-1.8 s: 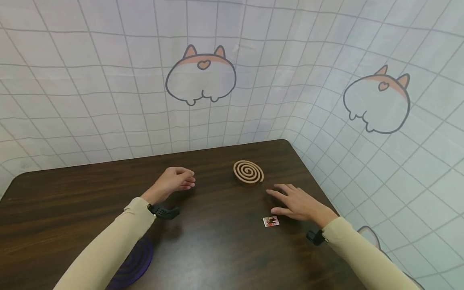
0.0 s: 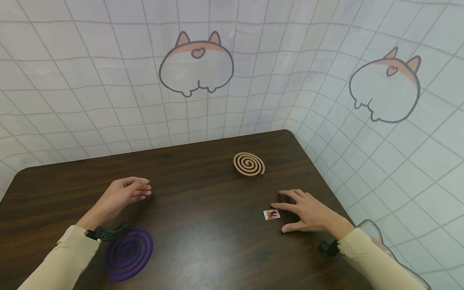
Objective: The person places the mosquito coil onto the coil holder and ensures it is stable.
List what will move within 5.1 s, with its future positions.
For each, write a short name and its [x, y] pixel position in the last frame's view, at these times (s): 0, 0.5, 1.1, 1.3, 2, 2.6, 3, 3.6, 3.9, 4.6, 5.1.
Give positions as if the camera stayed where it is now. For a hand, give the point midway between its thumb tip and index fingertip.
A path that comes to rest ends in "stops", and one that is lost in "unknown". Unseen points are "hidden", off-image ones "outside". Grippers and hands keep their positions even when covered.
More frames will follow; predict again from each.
small red and white picture card: [272, 214] [270, 214] [265, 209] [262, 205] stops
left hand: [151, 180] [134, 187] [118, 198] [116, 205] [113, 221] [120, 227] [123, 229] [125, 231] stops

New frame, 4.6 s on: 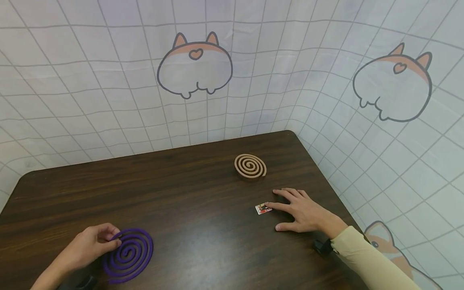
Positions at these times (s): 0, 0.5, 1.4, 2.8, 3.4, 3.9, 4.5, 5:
purple spiral mosquito coil: [128, 255] [126, 251] [129, 247] [144, 235] [153, 230] [158, 226] [167, 221] [175, 219]
left hand: [125, 235] [125, 237] [126, 233] [141, 222] [151, 218] [157, 215] [165, 210] [173, 209]

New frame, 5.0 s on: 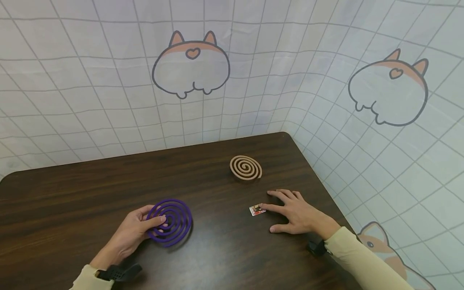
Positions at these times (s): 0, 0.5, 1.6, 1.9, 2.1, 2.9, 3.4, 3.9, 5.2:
purple spiral mosquito coil: [169, 223] [176, 221] [192, 219] [196, 219] [199, 218] [208, 216] [212, 214] [216, 213] [230, 209]
left hand: [167, 212] [175, 210] [189, 208] [194, 207] [197, 207] [205, 204] [208, 202] [213, 202] [226, 199]

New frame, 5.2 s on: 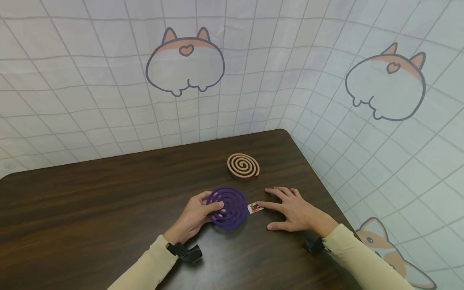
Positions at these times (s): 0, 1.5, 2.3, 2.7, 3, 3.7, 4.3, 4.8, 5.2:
purple spiral mosquito coil: [227, 208] [243, 207] [248, 206] [250, 206] [252, 206] stops
left hand: [222, 198] [238, 198] [242, 198] [244, 197] [245, 197] stops

